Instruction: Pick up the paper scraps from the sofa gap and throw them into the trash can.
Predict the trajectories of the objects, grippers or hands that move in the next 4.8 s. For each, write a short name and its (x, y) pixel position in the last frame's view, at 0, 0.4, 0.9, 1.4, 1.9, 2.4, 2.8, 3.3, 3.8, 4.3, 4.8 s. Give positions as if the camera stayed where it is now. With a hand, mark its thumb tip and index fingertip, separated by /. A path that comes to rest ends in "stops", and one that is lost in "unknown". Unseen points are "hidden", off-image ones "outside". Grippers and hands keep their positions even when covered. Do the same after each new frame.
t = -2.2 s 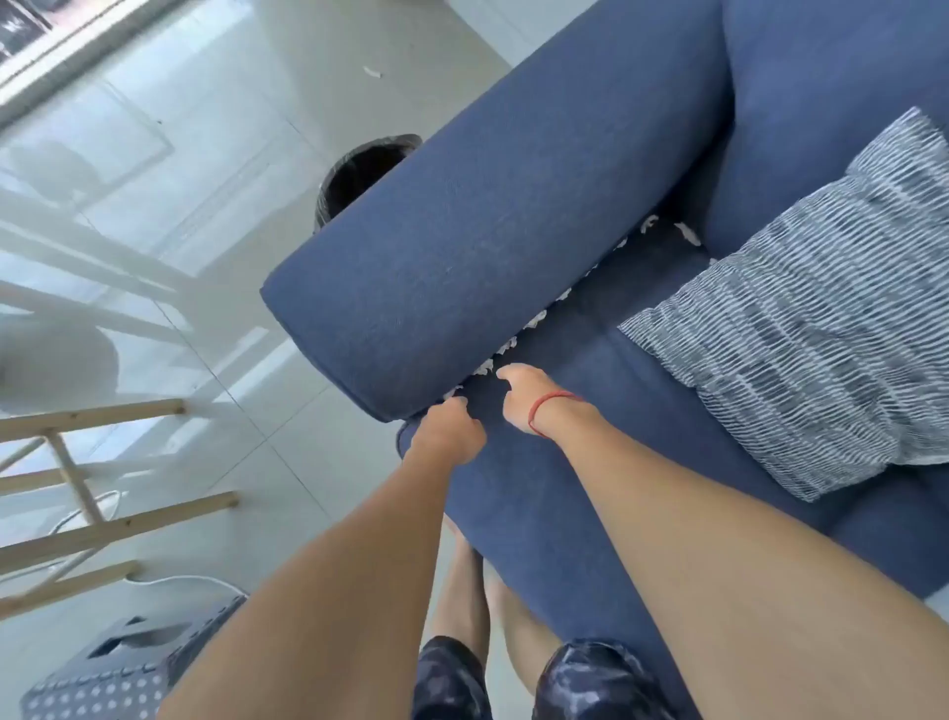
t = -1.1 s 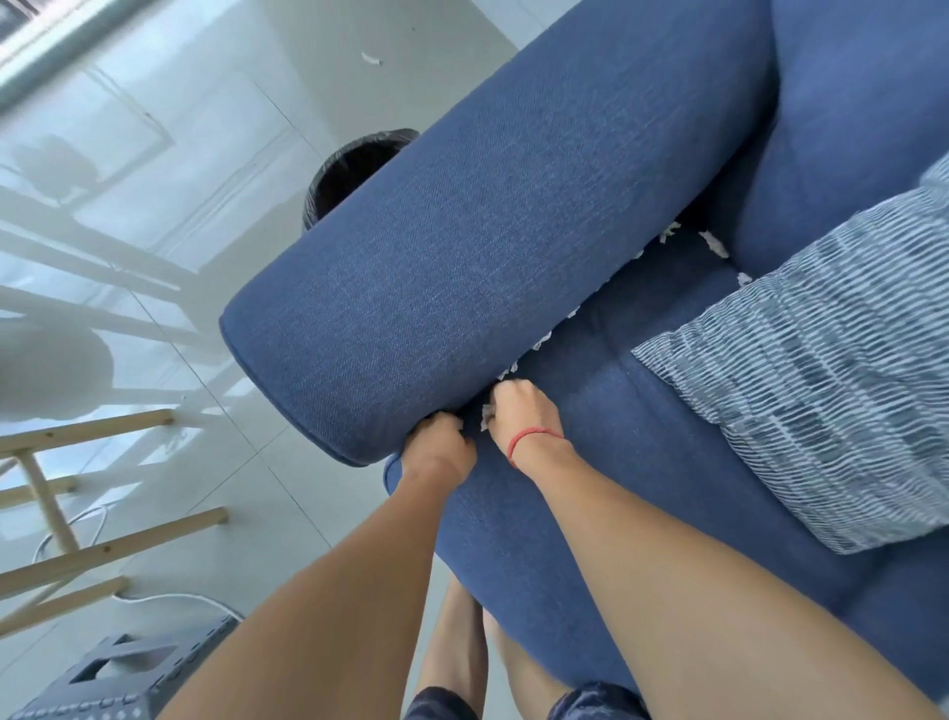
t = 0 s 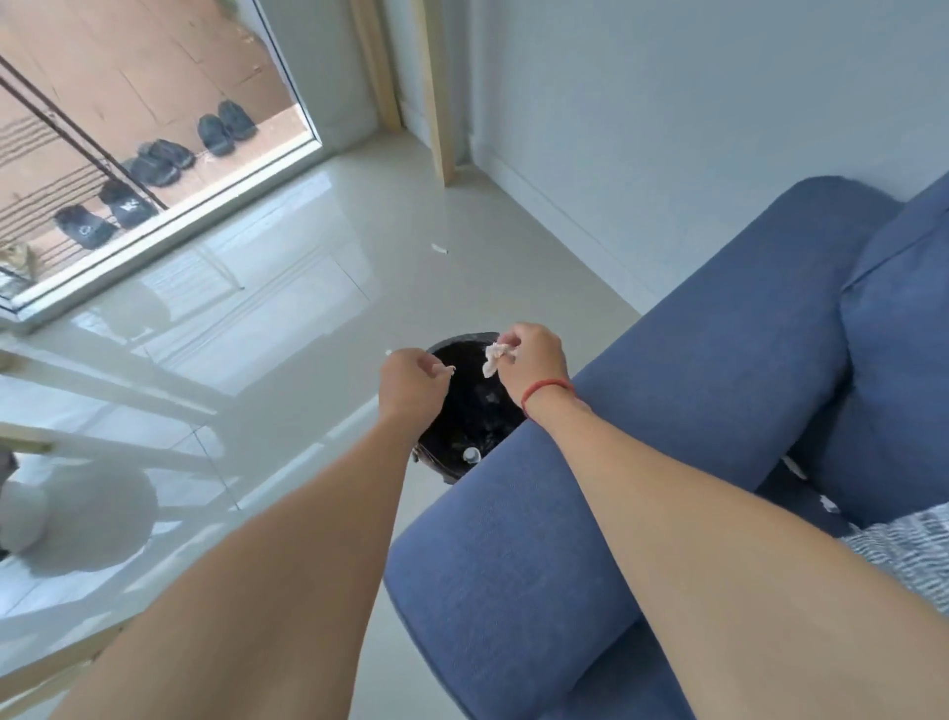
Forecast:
white paper scraps: (495, 356) (499, 426) hidden hidden hidden hidden hidden hidden hidden hidden hidden
white paper scraps: (617, 577) (617, 577) (617, 577) (617, 577) (643, 577) (674, 577) (703, 577) (706, 430) (497, 366) hidden hidden
white paper scraps: (686, 622) (686, 622) (686, 622) (686, 622) (686, 622) (744, 598) (795, 577) (826, 464) (558, 368) hidden hidden
left hand: (443, 369)/(445, 375) (483, 393)/(462, 377) (797, 515)/(738, 474) (695, 647)/(656, 603) (634, 613)/(614, 567) (639, 616)/(612, 589) (708, 580)/(704, 585) (730, 429)/(713, 432) (491, 372)/(503, 379) (525, 367)/(509, 362) (838, 449)/(797, 399)
right hand: (505, 353)/(500, 350) (568, 384)/(562, 361) (851, 543)/(835, 498) (744, 619)/(719, 583) (670, 606)/(633, 564) (651, 590)/(637, 563) (754, 552)/(759, 550) (794, 438)/(776, 439) (561, 362)/(554, 360) (588, 365)/(584, 343) (882, 473)/(879, 443)

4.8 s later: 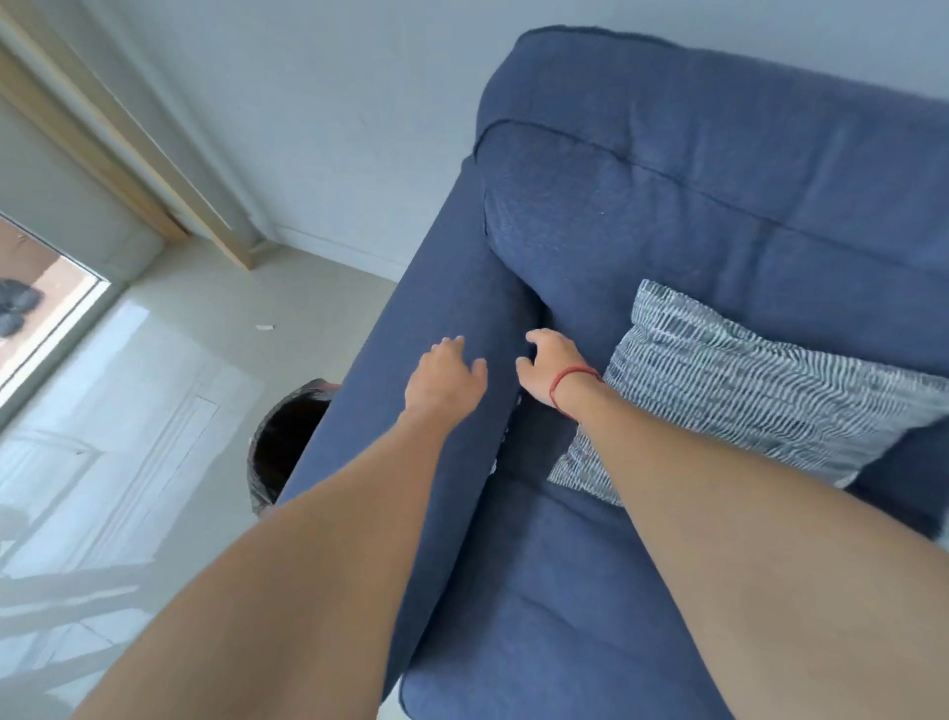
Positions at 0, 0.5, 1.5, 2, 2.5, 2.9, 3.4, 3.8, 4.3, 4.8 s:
white paper scraps: (494, 466) (494, 466) (499, 475) (502, 480) (487, 398) (288, 420) (282, 456) hidden hidden hidden
white paper scraps: hidden hidden hidden (528, 433) (534, 383) (341, 384) (286, 436) hidden hidden hidden
left hand: (477, 357)/(455, 333) (543, 463)/(519, 443) (518, 492)/(491, 456) (518, 484)/(505, 471) (486, 395)/(491, 395) (282, 418)/(284, 421) (259, 423)/(253, 410) (406, 382)/(390, 358) (545, 416)/(528, 393) (536, 435)/(525, 416)
right hand: (522, 358)/(530, 336) (549, 418)/(542, 406) (523, 454)/(499, 437) (533, 432)/(531, 435) (540, 378)/(534, 382) (350, 380)/(345, 379) (315, 396)/(313, 386) (459, 367)/(462, 338) (587, 408)/(580, 383) (557, 408)/(544, 391)

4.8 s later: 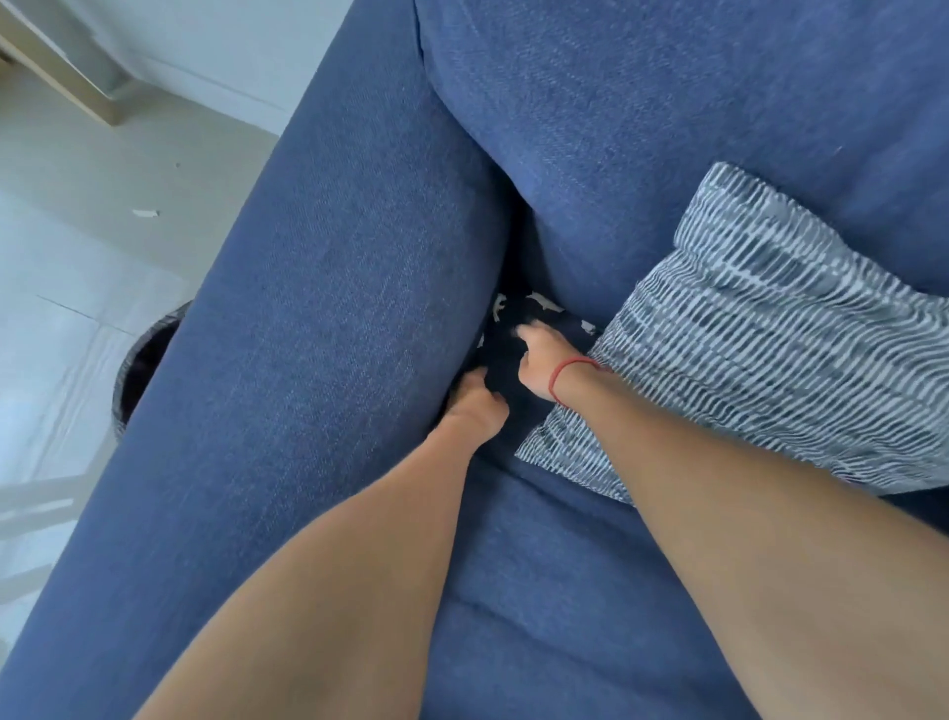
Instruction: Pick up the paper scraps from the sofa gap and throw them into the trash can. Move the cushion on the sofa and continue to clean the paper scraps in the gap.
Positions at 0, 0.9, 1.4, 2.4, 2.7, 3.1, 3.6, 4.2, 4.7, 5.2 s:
striped cushion: (756, 364) (756, 364) (756, 364) (756, 364) (756, 364) (756, 364) (756, 364) (714, 395) (678, 422) (576, 609)
white paper scraps: (480, 341) hidden hidden (1, 376) outside hidden hidden hidden hidden hidden
white paper scraps: (498, 306) (530, 293) (555, 284) (73, 319) (32, 387) hidden hidden hidden hidden hidden
left hand: (498, 395)/(484, 363) (515, 377)/(488, 339) (525, 351)/(518, 345) outside/(0, 379) outside (20, 210)/(21, 173) (687, 148)/(656, 41) (819, 388)/(893, 237) (788, 536)/(796, 425) outside/(686, 687)
right hand: (530, 358)/(514, 329) (507, 333)/(498, 312) (555, 286)/(548, 288) (59, 319)/(64, 312) (34, 369)/(62, 348) (71, 148)/(111, 125) (800, 206)/(787, 156) outside (919, 531)/(948, 470) outside

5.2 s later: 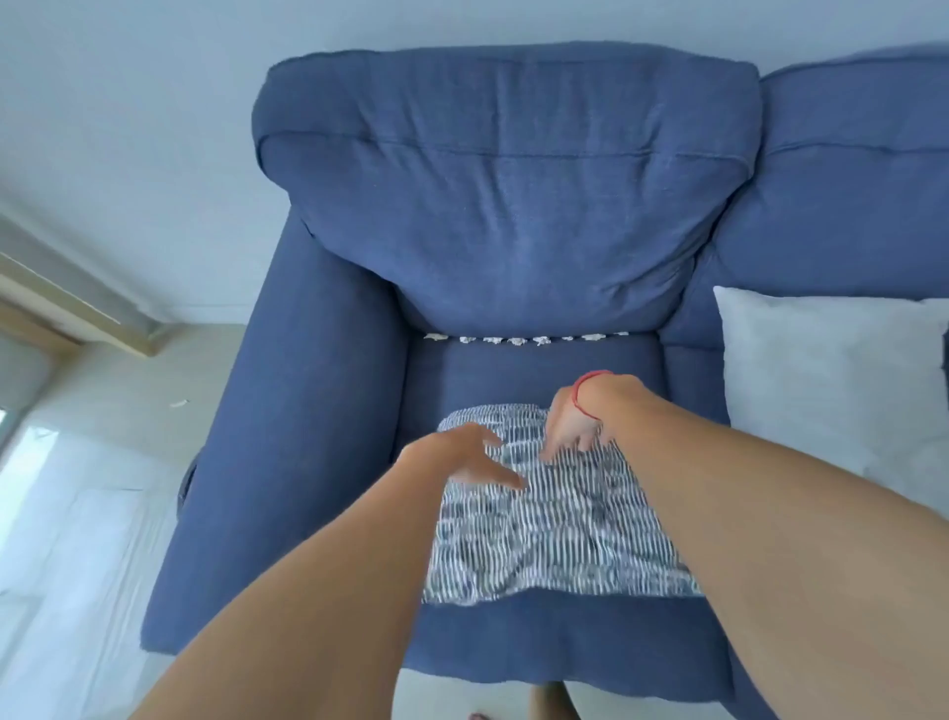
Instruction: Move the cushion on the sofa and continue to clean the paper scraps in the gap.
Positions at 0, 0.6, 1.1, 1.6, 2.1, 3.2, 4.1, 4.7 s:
white paper scraps: (436, 337) (436, 337) (436, 337) (436, 337) (438, 338) (242, 312) hidden hidden
white paper scraps: (492, 340) (492, 340) (492, 340) hidden hidden (283, 290) hidden hidden
left hand: (528, 484)/(500, 440) (472, 341)/(454, 322) (444, 365)/(433, 359) (445, 340)/(447, 334) (437, 348)/(440, 341) (234, 308)/(239, 315) (206, 346)/(196, 347) (435, 301)/(431, 311)
right hand: (544, 464)/(562, 442) (502, 326)/(501, 314) (472, 352)/(473, 340) (461, 356)/(459, 333) (466, 361)/(464, 338) (281, 289)/(287, 298) (234, 329)/(240, 312) (477, 302)/(482, 296)

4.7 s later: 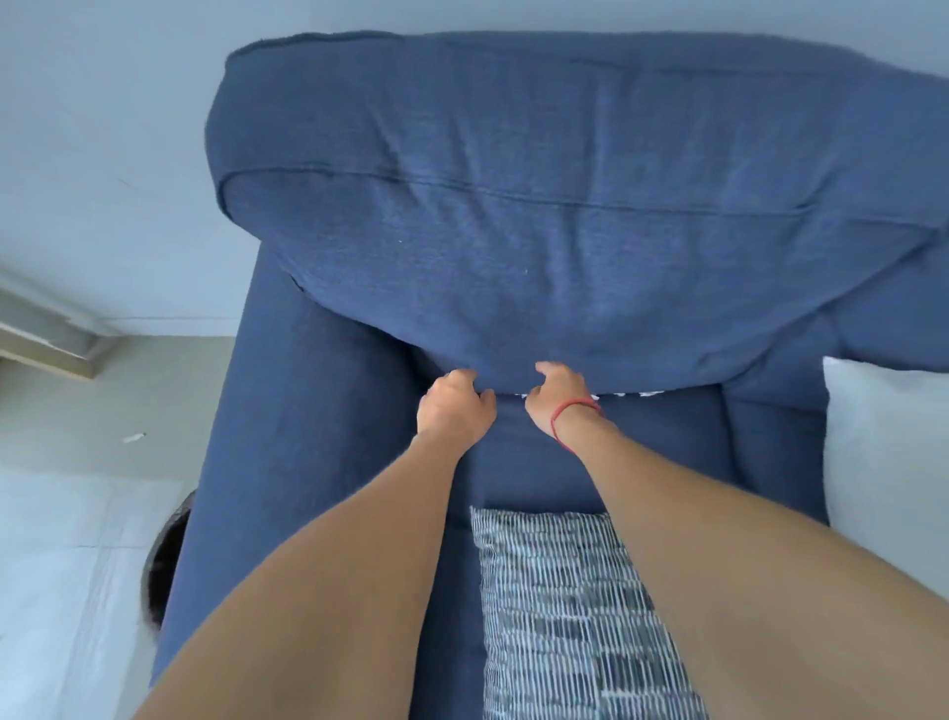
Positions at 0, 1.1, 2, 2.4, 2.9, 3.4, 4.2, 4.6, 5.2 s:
white paper scraps: hidden hidden (459, 397) (263, 436) (72, 597) hidden hidden hidden hidden
white paper scraps: hidden hidden (492, 379) (297, 416) (108, 564) hidden hidden hidden hidden
white paper scraps: (589, 398) (589, 398) (589, 398) (589, 398) (589, 398) (589, 398) (589, 398) (589, 398) (564, 408)
white paper scraps: (649, 393) (649, 393) (649, 393) (649, 393) (649, 393) (649, 393) (649, 393) (649, 393) (616, 392)
left hand: (484, 392)/(477, 402) (531, 426)/(529, 402) (457, 403)/(448, 409) (245, 451)/(241, 461) (40, 618)/(57, 602) (198, 507)/(208, 512) (580, 438)/(556, 411) (611, 426)/(593, 401) (594, 434)/(596, 392)
right hand: (540, 394)/(540, 376) (561, 423)/(552, 396) (486, 384)/(489, 370) (274, 424)/(281, 426) (87, 569)/(91, 550) (242, 494)/(248, 461) (646, 445)/(652, 426) (641, 425)/(637, 399) (626, 430)/(611, 386)

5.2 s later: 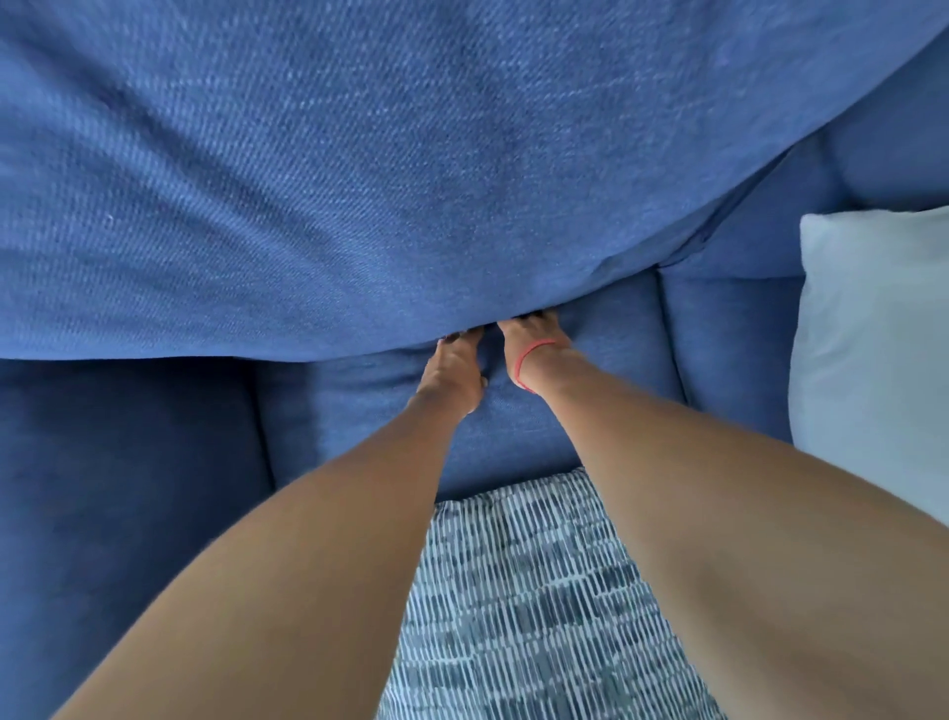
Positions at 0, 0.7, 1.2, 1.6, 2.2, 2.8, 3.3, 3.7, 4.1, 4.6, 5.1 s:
white paper scraps: (415, 368) (348, 422) outside outside hidden hidden hidden hidden hidden hidden hidden
white paper scraps: (490, 326) (399, 359) outside outside hidden hidden hidden hidden hidden hidden hidden
white paper scraps: (561, 304) (561, 304) (561, 304) (561, 304) (561, 304) (561, 304) (561, 304) (573, 300) (585, 297) (600, 292) (596, 304)
left hand: (481, 378)/(479, 314) (350, 426)/(333, 403) outside outside outside (371, 409)/(355, 378) (571, 363)/(545, 311) (587, 348)/(567, 283) (585, 348)/(561, 284) (575, 351)/(546, 302) (576, 348)/(532, 308)
right hand: (520, 367)/(498, 302) (400, 368)/(396, 344) outside outside outside (434, 379)/(447, 345) (611, 354)/(613, 310) (612, 321)/(588, 272) (603, 323)/(585, 268) (617, 324)/(594, 289) (605, 337)/(591, 294)

